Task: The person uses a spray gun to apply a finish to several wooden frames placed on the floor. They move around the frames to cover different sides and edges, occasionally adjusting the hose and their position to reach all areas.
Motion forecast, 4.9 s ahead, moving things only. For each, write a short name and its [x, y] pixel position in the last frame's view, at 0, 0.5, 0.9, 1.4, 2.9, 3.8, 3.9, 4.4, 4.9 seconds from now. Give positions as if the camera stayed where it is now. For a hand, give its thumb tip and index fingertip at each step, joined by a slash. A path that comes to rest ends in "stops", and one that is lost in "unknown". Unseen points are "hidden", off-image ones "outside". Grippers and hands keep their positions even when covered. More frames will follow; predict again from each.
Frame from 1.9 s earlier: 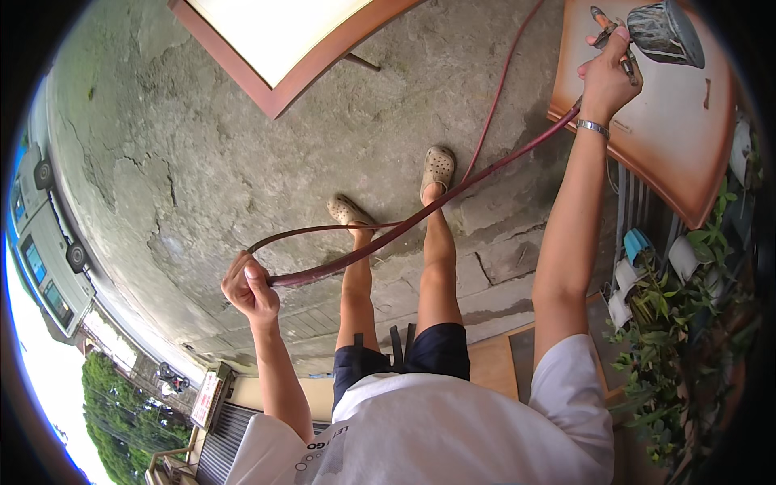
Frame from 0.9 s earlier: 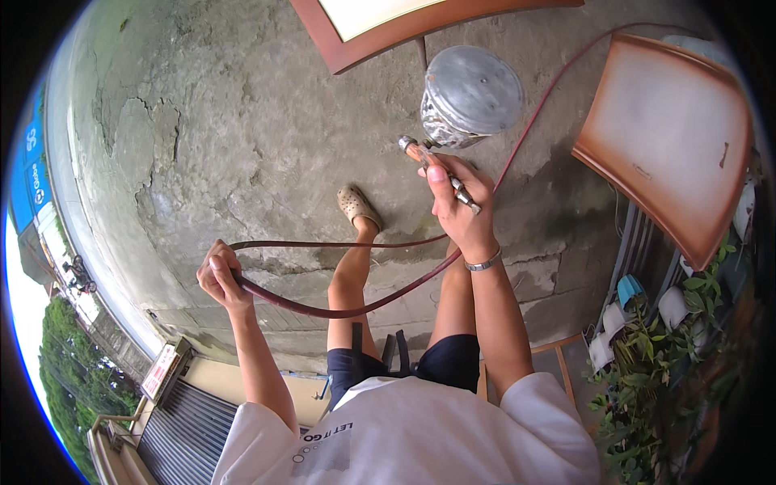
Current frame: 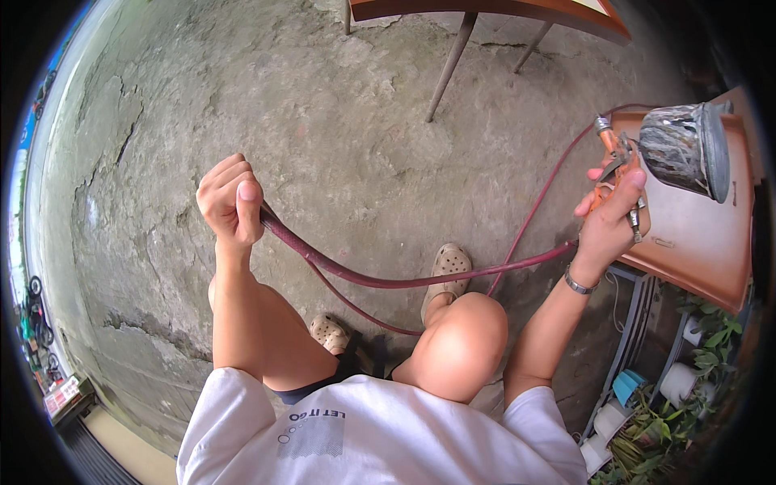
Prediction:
spray gun with metal paint cup: [650, 155] [488, 120] [617, 103] [674, 111] [572, 60] [704, 133] [696, 130] [589, 112] [573, 92]
dark red air hose: [388, 284] [315, 326] [365, 280] [460, 233] [323, 326] [482, 227] [471, 244] [349, 315] [332, 310]
left hand: [255, 172]/[245, 201] [167, 222]/[192, 232] [217, 194]/[223, 213] [294, 161]/[282, 188] [160, 245]/[192, 248] [309, 187]/[294, 207] [303, 183]/[290, 207] [187, 214]/[214, 226] [171, 233]/[195, 240]
right hand: [639, 169]/[604, 159] [460, 195]/[436, 160] [595, 119]/[571, 123] [661, 109]/[641, 108] [543, 93]/[512, 90] [696, 123]/[679, 112] [687, 125]/[670, 114] [556, 141]/[539, 149] [542, 118]/[528, 120]

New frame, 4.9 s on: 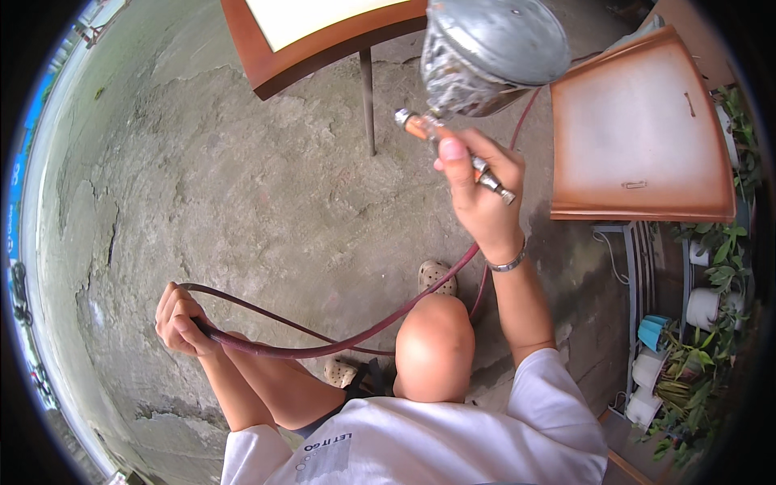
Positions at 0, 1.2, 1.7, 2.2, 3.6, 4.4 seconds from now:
spray gun with metal paint cup: [461, 99] [385, 96] [614, 1] [697, 75] [483, 25] [593, 4]
dark red air hose: [321, 350] [333, 361] [365, 375] [369, 475] [171, 433] [187, 317]
left hand: [176, 317]/[197, 319] [190, 273]/[205, 295] [258, 315]/[243, 337] [199, 388]/[193, 416] [70, 249]/[68, 295] [78, 163]/[55, 212]
right hand: [435, 138]/[431, 141] [388, 142]/[372, 152] [624, 18]/[557, 37] [702, 91]/[673, 101] [435, 48]/[426, 79] [575, 1]/[564, 27]

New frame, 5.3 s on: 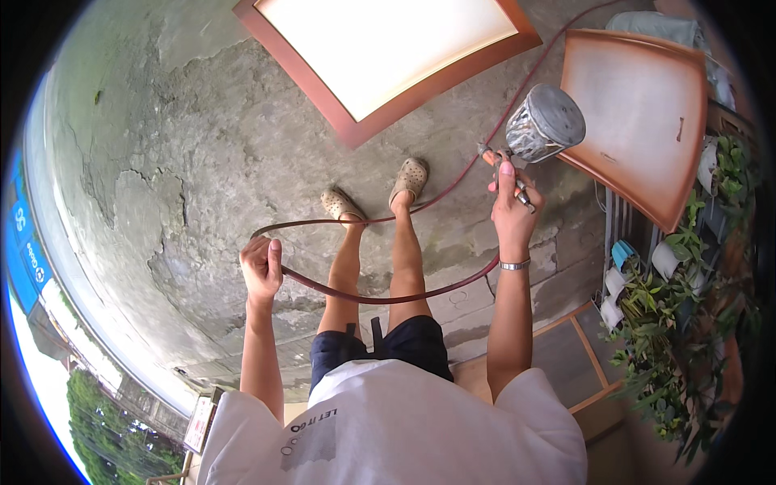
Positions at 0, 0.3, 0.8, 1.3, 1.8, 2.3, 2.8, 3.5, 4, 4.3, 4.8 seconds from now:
spray gun with metal paint cup: [525, 145] [431, 187] [481, 133] [597, 78] [600, 83] [486, 134] [397, 187] [615, 78] [564, 113] [473, 162] [435, 187]
dark red air hose: [376, 301] [334, 325] [344, 306] [407, 253] [407, 256] [339, 308] [327, 332] [408, 251] [381, 283] [338, 316] [332, 326]
left hand: [277, 237]/[270, 260] [248, 252]/[245, 271] [250, 249]/[247, 269] [287, 212]/[276, 239] [286, 210]/[276, 236] [243, 245]/[239, 267] [241, 251]/[239, 269] [290, 217]/[278, 241] [273, 223]/[263, 248] [249, 241]/[244, 262] [251, 249]/[247, 270]
right hand: [505, 161]/[497, 161] [409, 213]/[406, 206] [456, 154]/[451, 153] [579, 77]/[565, 85] [583, 81]/[569, 94] [462, 152]/[457, 151] [378, 215]/[379, 210] [595, 72]/[582, 86] [546, 119]/[533, 129] [449, 183]/[445, 177] [414, 212]/[412, 206]

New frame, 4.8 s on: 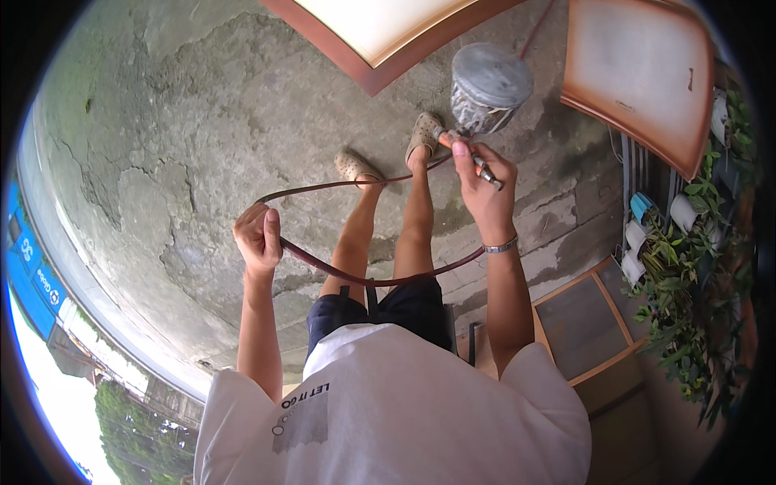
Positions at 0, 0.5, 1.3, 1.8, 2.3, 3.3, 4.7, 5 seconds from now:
spray gun with metal paint cup: [474, 118] [619, 44] [531, 98] [444, 154] [594, 70] [509, 113] [479, 98] [596, 37]
dark red air hose: [370, 283] [441, 208] [392, 268] [370, 306] [424, 231] [385, 273] [357, 277] [414, 223]
left hand: [272, 206]/[269, 231] [312, 178]/[300, 206] [286, 193]/[277, 220] [282, 212]/[275, 236] [309, 190]/[298, 216] [289, 196]/[278, 222] [263, 214]/[258, 237] [288, 198]/[280, 223]
right hand: [455, 144]/[450, 140] [602, 43]/[588, 54] [513, 114]/[501, 114] [434, 182]/[429, 180] [577, 71]/[563, 75] [489, 134]/[479, 130] [453, 118]/[447, 117] [575, 35]/[561, 43]

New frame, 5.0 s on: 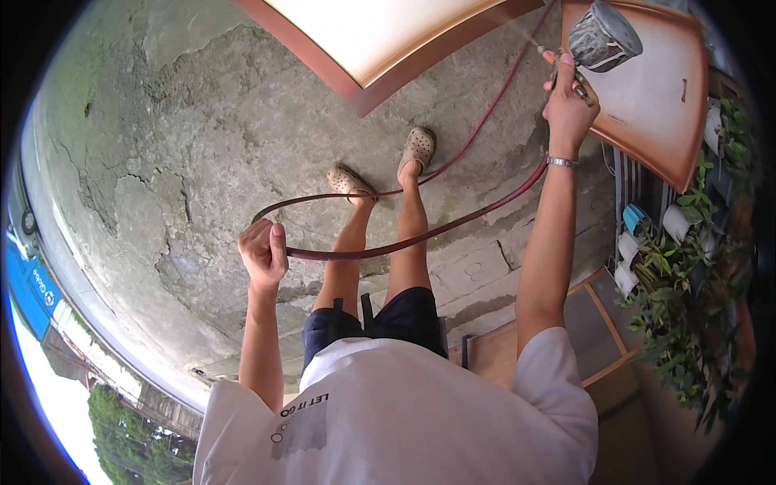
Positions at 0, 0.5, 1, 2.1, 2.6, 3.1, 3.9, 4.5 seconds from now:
spray gun with metal paint cup: [586, 56] [627, 68] [454, 182] [682, 80] hidden hidden hidden hidden
dark red air hose: [400, 245] [442, 227] [374, 318] [525, 227] [589, 181] [621, 105] [648, 60] [624, 13]
left hand: [278, 221]/[271, 244] [321, 193]/[310, 221] [286, 237]/[277, 258] [442, 231]/[421, 239] [502, 221]/[486, 233] [510, 182]/[505, 194] [557, 131]/[550, 138] [588, 92]/[590, 104]
right hand: [564, 55]/[550, 62] [612, 64]/[595, 70] [441, 208]/[433, 204] [679, 88]/[659, 77] unknown

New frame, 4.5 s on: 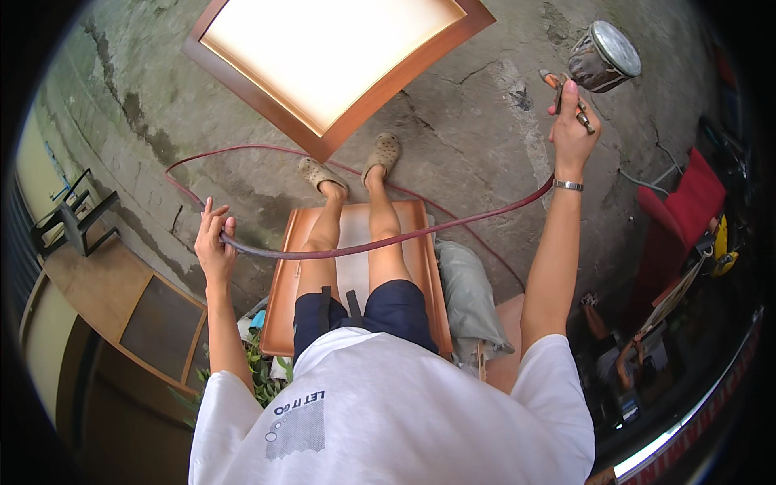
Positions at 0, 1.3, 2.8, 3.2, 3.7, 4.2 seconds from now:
spray gun with metal paint cup: [584, 78] [390, 221] [478, 151] [416, 200] [513, 104] [587, 68]
dark red air hose: [358, 249] [291, 312] [313, 297] [300, 310] [329, 276] [344, 235]
left hand: [232, 216]/[226, 221] [198, 229]/[196, 227] [211, 230]/[211, 229] [207, 234]/[206, 232] [215, 230]/[213, 230] [224, 226]/[220, 227]
right hand: [569, 82]/[556, 87] [379, 246]/[383, 243] [457, 170]/[451, 178] [396, 225]/[397, 219] [494, 118]/[486, 121] [566, 64]/[552, 65]

